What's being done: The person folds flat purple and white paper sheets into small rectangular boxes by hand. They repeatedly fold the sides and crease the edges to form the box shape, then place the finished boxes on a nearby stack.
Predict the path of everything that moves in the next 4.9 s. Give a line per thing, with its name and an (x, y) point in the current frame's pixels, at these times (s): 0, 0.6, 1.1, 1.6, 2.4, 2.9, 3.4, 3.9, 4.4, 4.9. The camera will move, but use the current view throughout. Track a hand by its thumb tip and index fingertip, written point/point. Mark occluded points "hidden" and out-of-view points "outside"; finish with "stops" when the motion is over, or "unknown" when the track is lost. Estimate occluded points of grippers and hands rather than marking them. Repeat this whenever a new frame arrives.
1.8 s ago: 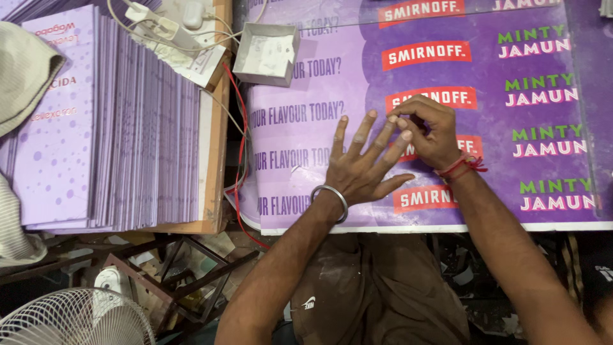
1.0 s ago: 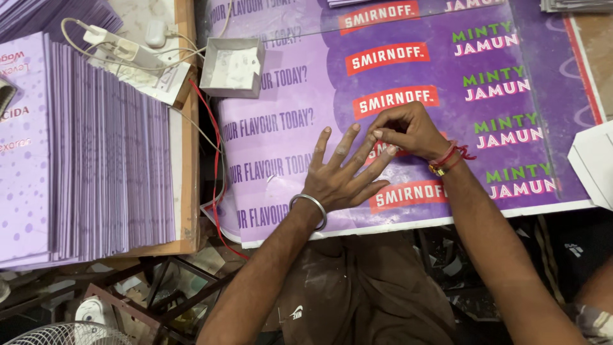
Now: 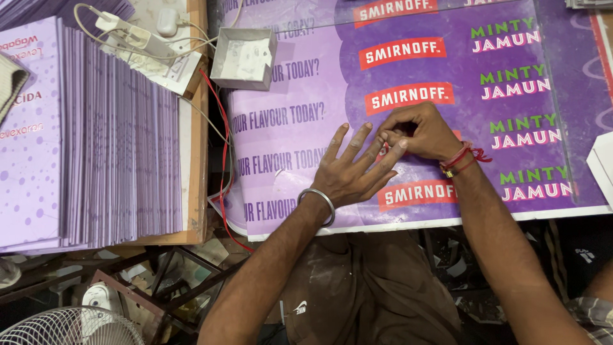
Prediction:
white and purple paper box sheet: (602, 168) (602, 168) (602, 168) (602, 168) (602, 168) (602, 168) (602, 168) (602, 168) (602, 168) (470, 66)
left hand: (394, 171)/(402, 144) (384, 158)/(400, 138) (378, 157)/(396, 134) (377, 156)/(389, 129) (373, 156)/(383, 129) (374, 154)/(381, 128) (378, 151)/(383, 122) (364, 143)/(387, 122) (367, 150)/(381, 128) (370, 138)/(367, 121)
right hand: (383, 137)/(380, 136) (386, 129)/(380, 128) (382, 128)/(378, 129) (381, 126)/(377, 124) (380, 129)/(373, 123) (381, 130)/(373, 123) (376, 133)/(375, 130) (397, 116)/(396, 119) (390, 122)/(409, 87) (407, 127)/(428, 87)

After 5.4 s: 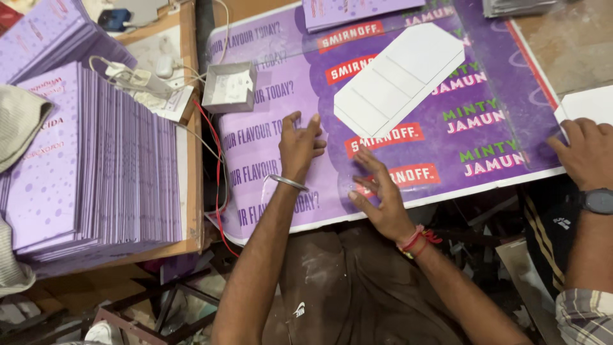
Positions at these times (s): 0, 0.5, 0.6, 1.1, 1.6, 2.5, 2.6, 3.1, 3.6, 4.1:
white and purple paper box sheet: (399, 80) (396, 81) (397, 78) (395, 111) (373, 175) (337, 169) (335, 173) (326, 170) (330, 175) (334, 190)
left hand: (316, 116)/(299, 113) (324, 136)/(313, 131) (325, 137)/(315, 131) (313, 141)/(304, 132) (318, 169)/(322, 165) (291, 160)/(294, 151) (291, 166)/(296, 161) (361, 175)/(325, 141) (378, 194)/(341, 159) (326, 256)/(301, 245)
right hand: (350, 193)/(360, 153) (367, 148)/(373, 113) (363, 149)/(369, 111) (362, 192)/(375, 164) (377, 236)/(369, 226) (356, 160)/(350, 137) (354, 164)/(344, 144) (358, 159)/(345, 151) (350, 159)/(344, 147) (340, 194)/(338, 163)

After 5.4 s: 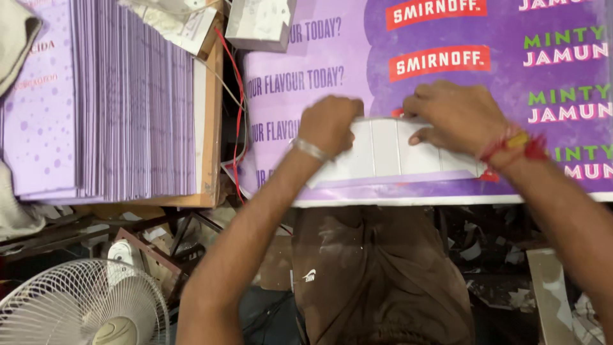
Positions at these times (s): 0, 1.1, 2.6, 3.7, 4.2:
white and purple paper box sheet: (388, 150) (384, 184) (380, 175) (368, 194) (369, 195)
left hand: (344, 135)/(352, 119) (398, 214)/(366, 172) (341, 141)/(337, 76) (349, 142)/(345, 122) (372, 153)/(328, 108)
right hand: (411, 143)/(409, 115) (414, 182)/(423, 168) (388, 130)/(397, 95) (382, 143)/(387, 125) (384, 135)/(386, 125)

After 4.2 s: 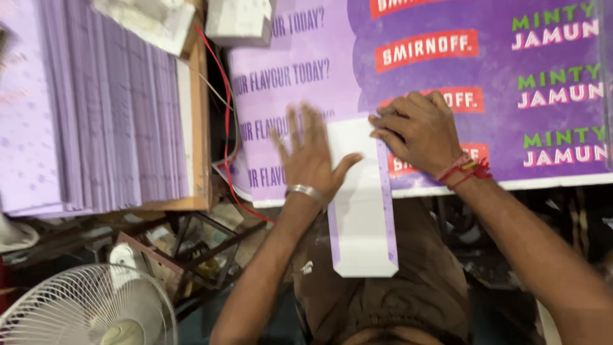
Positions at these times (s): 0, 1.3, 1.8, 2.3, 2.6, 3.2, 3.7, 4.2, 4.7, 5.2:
white and purple paper box sheet: (361, 195) (385, 160) (387, 155) (385, 169) (394, 169) (396, 167) (394, 163) (387, 175) (392, 176) (398, 174)
left hand: (362, 152)/(315, 109) (372, 192)/(362, 162) (360, 85)/(337, 90) (355, 145)/(342, 109) (360, 151)/(343, 87) (360, 151)/(357, 65) (365, 133)/(325, 74) (355, 131)/(348, 109) (355, 128)/(339, 123) (382, 147)/(347, 101)
right hand: (372, 134)/(374, 123) (409, 158)/(422, 129) (381, 145)/(388, 107) (398, 117)/(410, 85) (401, 120)/(415, 73) (401, 119)/(406, 69) (398, 113)/(406, 73) (392, 139)/(392, 108) (393, 128)/(391, 112) (391, 122)/(403, 116)

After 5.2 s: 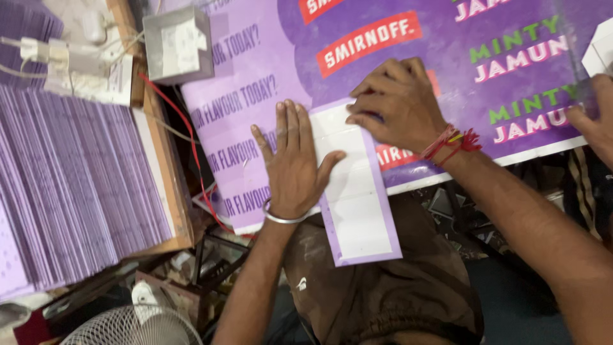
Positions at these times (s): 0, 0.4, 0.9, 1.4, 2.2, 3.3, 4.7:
white and purple paper box sheet: (352, 184) (329, 184) (359, 180) outside outside outside outside
left hand: (342, 152)/(297, 111) (341, 230)/(318, 213) (349, 188)/(333, 156) (360, 130)/(347, 120) (358, 131)/(344, 122) stops
right hand: (346, 124)/(358, 115) (347, 121)/(353, 95) (399, 129)/(406, 95) outside outside (333, 86)/(346, 93) (338, 83)/(352, 92)

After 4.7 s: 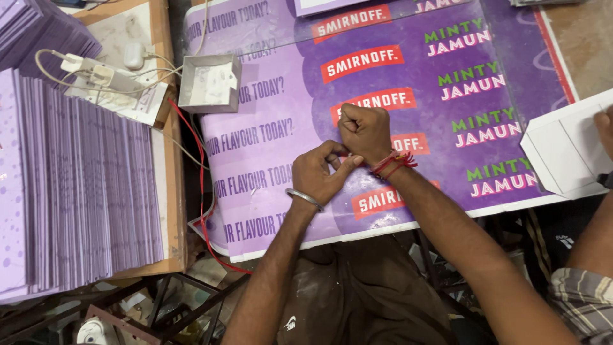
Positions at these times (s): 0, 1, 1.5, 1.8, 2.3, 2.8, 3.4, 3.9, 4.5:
left hand: (361, 159)/(345, 154) (359, 158)/(344, 153) (360, 157)/(344, 152) (360, 156)/(344, 151) (352, 149)/(340, 144) (348, 152)/(339, 143) (336, 147)/(330, 137) (339, 154)/(331, 138) (343, 159)/(337, 142)
right hand: (345, 119)/(358, 127) (343, 117)/(357, 125) (343, 117)/(358, 125) (343, 116)/(358, 124) (343, 113)/(359, 121) (339, 115)/(357, 126) (335, 124)/(355, 135) (518, 112)/(507, 106) (516, 135)/(506, 129)

